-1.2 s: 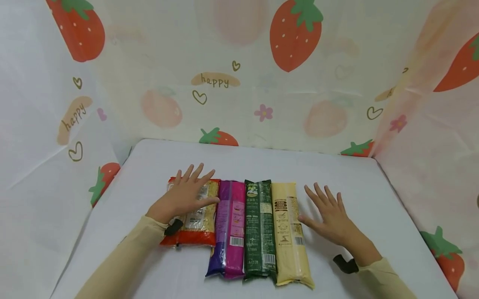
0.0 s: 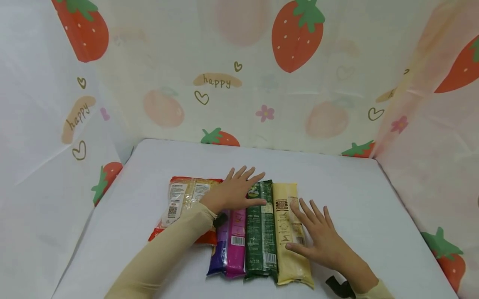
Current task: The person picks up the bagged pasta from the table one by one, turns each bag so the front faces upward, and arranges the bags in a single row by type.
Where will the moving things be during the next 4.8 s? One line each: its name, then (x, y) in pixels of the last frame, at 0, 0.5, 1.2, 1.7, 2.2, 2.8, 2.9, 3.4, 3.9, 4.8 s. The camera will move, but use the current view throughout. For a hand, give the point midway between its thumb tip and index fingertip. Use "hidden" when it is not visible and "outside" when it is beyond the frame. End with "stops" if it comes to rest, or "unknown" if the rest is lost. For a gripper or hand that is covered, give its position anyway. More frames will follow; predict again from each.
yellow spaghetti bag: (290, 230) (290, 230) (290, 230) (289, 230) (288, 230) (289, 230) (289, 230) (289, 229) (285, 222) (277, 212)
right hand: (281, 218) (281, 231) (277, 243) (278, 246) (278, 246) (280, 244) (280, 244) (283, 243) (282, 235) (279, 226)

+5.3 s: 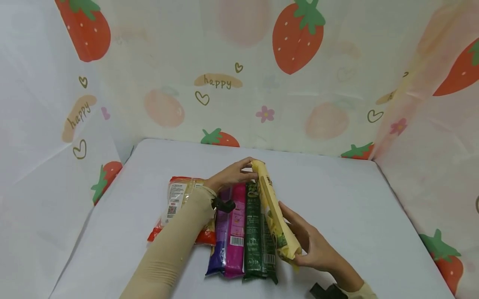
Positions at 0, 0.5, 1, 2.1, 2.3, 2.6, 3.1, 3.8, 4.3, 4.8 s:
yellow spaghetti bag: (275, 210) (273, 209) (269, 203) (265, 201) (266, 200) (264, 199) (264, 198) (271, 198) (284, 196) (294, 193)
left hand: (256, 169) (253, 164) (245, 159) (247, 159) (247, 158) (241, 158) (241, 162) (250, 160) (264, 164) (278, 167)
right hand: (277, 222) (276, 218) (276, 212) (272, 215) (273, 214) (273, 213) (272, 212) (274, 216) (283, 214) (291, 211)

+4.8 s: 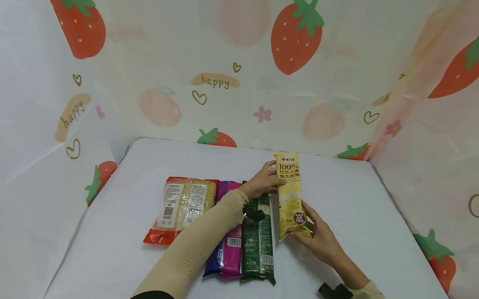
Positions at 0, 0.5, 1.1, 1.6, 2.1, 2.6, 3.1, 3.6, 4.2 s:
yellow spaghetti bag: (291, 194) (298, 189) (302, 187) stops
left hand: (275, 168) (281, 166) (287, 168) (286, 169) (285, 170) (282, 172) (270, 170) (256, 175) (254, 187)
right hand: (289, 211) (295, 204) (302, 200) (302, 198) (302, 200) (302, 203) (300, 202) (288, 204) (265, 223)

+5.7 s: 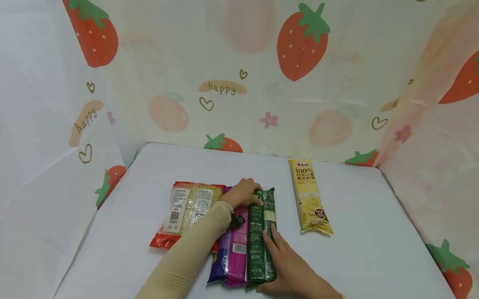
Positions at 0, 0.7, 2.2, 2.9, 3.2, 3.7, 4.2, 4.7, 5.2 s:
green spaghetti bag: (262, 237) (264, 236) (266, 221) (265, 221) (265, 220) (265, 218) (263, 221) stops
left hand: (259, 194) (259, 193) (258, 175) (248, 170) stops
right hand: (254, 250) (255, 249) (264, 239) (265, 239) (266, 239) (266, 237) (265, 234) stops

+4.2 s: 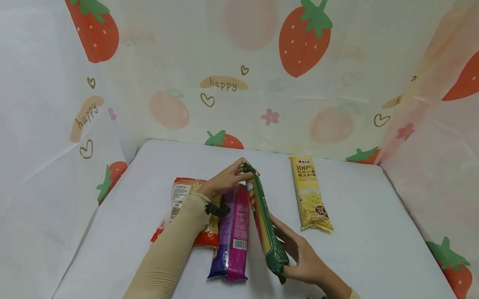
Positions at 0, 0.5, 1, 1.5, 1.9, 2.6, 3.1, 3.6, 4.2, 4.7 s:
green spaghetti bag: (263, 218) (263, 215) (261, 215) (266, 208) (269, 205) (266, 203) (263, 201) (265, 202) (273, 196) (277, 192)
left hand: (248, 171) (246, 169) (248, 168) (246, 163) (247, 164) (246, 164) (244, 162) (250, 162) (259, 163) (263, 165)
right hand: (265, 231) (266, 226) (264, 229) (270, 221) (275, 216) (274, 214) (272, 216) (269, 219) (275, 212) (279, 206)

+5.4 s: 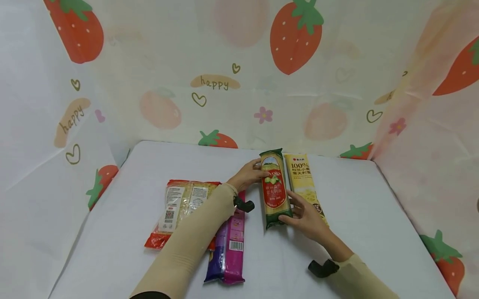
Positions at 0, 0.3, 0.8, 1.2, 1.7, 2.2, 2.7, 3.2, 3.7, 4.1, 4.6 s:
left hand: (262, 164) (263, 164) (263, 167) (265, 167) (267, 167) (267, 168) (262, 170) (245, 173) (231, 182) (228, 188) (229, 189)
right hand: (276, 199) (278, 197) (278, 198) (280, 198) (281, 200) (281, 204) (274, 207) (262, 212) (247, 225) (240, 232) (231, 241)

